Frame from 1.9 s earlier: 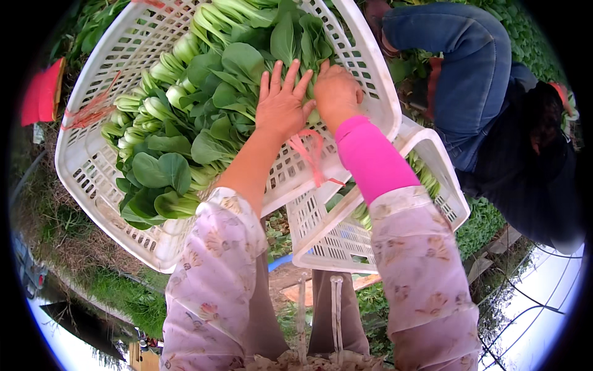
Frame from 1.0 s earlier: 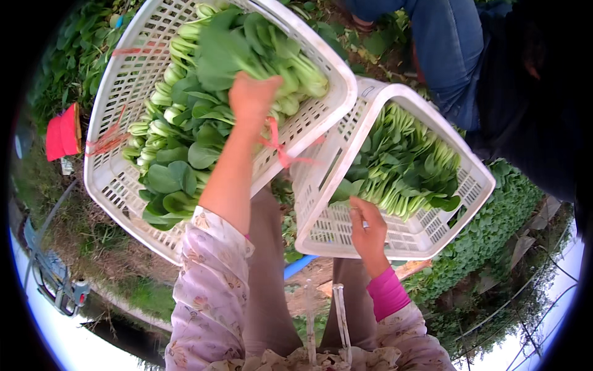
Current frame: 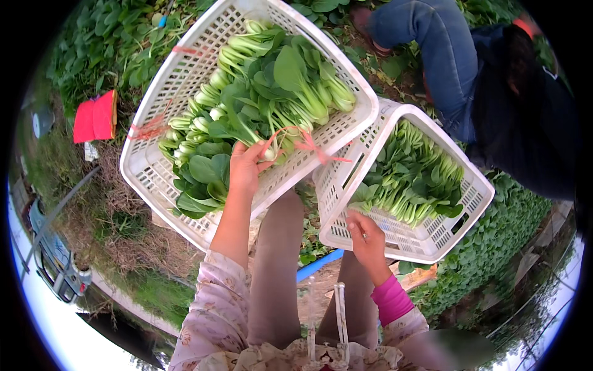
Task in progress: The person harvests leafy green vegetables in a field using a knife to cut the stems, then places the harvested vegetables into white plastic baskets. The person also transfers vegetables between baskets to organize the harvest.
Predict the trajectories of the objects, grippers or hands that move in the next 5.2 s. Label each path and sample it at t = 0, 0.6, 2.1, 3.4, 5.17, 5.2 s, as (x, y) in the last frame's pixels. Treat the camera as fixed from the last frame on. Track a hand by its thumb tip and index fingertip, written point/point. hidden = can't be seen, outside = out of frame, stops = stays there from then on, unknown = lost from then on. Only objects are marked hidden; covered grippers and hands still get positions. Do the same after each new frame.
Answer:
broad-leaved bok choy head: (298, 79) (298, 79) (295, 84) (294, 107) stops
left hand: (260, 141)/(258, 138) (264, 157)/(256, 151) (309, 95)/(322, 90) (317, 110)/(323, 111) (334, 110)/(333, 91) (334, 109)/(333, 90)
right hand: (353, 220)/(351, 209) (375, 253)/(375, 244) (345, 118)/(340, 111) (338, 91)/(327, 76) (333, 81)/(334, 73) (332, 81)/(333, 73)

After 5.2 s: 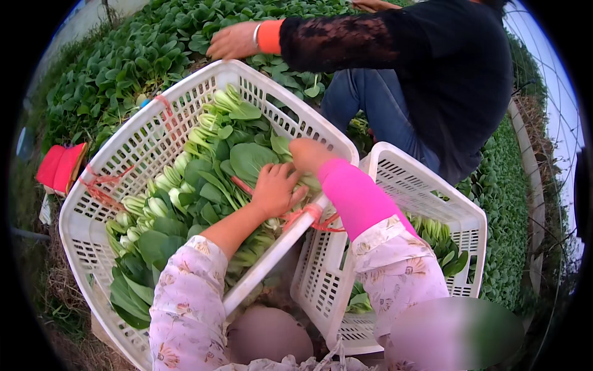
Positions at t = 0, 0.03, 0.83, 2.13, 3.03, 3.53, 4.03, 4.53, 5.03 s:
broad-leaved bok choy head: (259, 167) (259, 166) (264, 151) stops
large bunch of bok choy: hidden hidden (445, 278) (424, 269) (401, 279) (404, 276) (400, 276) (453, 283) (502, 189)
left hand: (305, 189)/(300, 170) (304, 189)/(300, 169) (275, 148)/(278, 134) (415, 279)/(409, 280) (399, 287)/(388, 290) (403, 289)/(390, 280) (403, 287)/(394, 281) (463, 294)/(441, 286) (529, 264)/(503, 208)
right hand: (298, 161)/(298, 155) (298, 162)/(298, 155) (426, 345)/(425, 341) (447, 267)/(453, 264) (416, 282)/(400, 291) (415, 283)/(399, 287) (412, 282)/(397, 286) (476, 292)/(461, 287) (541, 226)/(522, 210)

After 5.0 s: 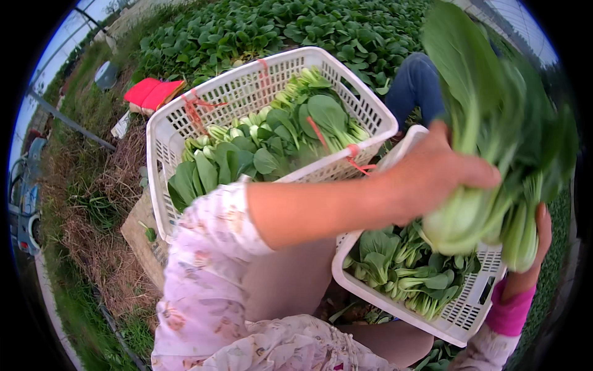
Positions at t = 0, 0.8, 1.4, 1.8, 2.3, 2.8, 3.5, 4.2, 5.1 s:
large bunch of bok choy: (491, 148) (272, 65) (269, 124) (280, 127) (273, 120) (275, 111) stops
small bunch of bok choy: hidden hidden hidden hidden hidden hidden (405, 277) (428, 246) (376, 120)
left hand: (492, 175)/(476, 146) (228, 80)/(246, 59) (226, 126)/(237, 122) (241, 129)/(256, 128) (246, 105)/(256, 99) (260, 124)/(270, 116) (380, 273)/(395, 277) (416, 257)/(426, 242) (387, 92)/(390, 79)
right hand: (543, 204)/(522, 184) (280, 70)/(284, 58) (270, 99)/(257, 97) (292, 103)/(280, 102) (277, 100)/(279, 86) (333, 75)/(327, 62) (406, 287)/(404, 272) (433, 262)/(442, 237) (403, 69)/(379, 72)

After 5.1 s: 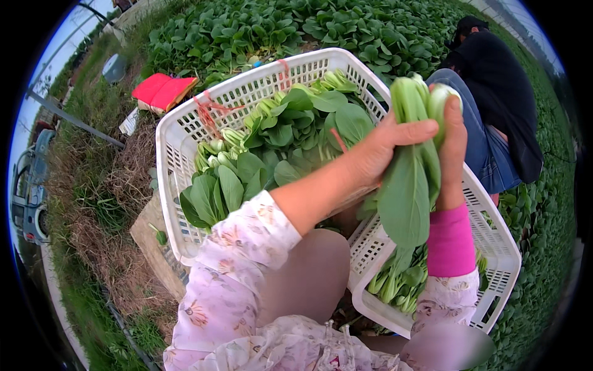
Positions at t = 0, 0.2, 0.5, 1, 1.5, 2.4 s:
small bunch of bok choy: (414, 153) (320, 113) (242, 130) hidden hidden hidden
left hand: (436, 132)/(433, 108) (325, 82)/(325, 80) (253, 101)/(228, 103) (242, 84)/(235, 89) (388, 284)/(370, 269) (369, 259)/(360, 254)
right hand: (449, 98)/(419, 95) (388, 96)/(393, 86) (454, 205)/(467, 191) (416, 295)/(420, 292) (366, 287)/(381, 286) (385, 284)/(384, 280)

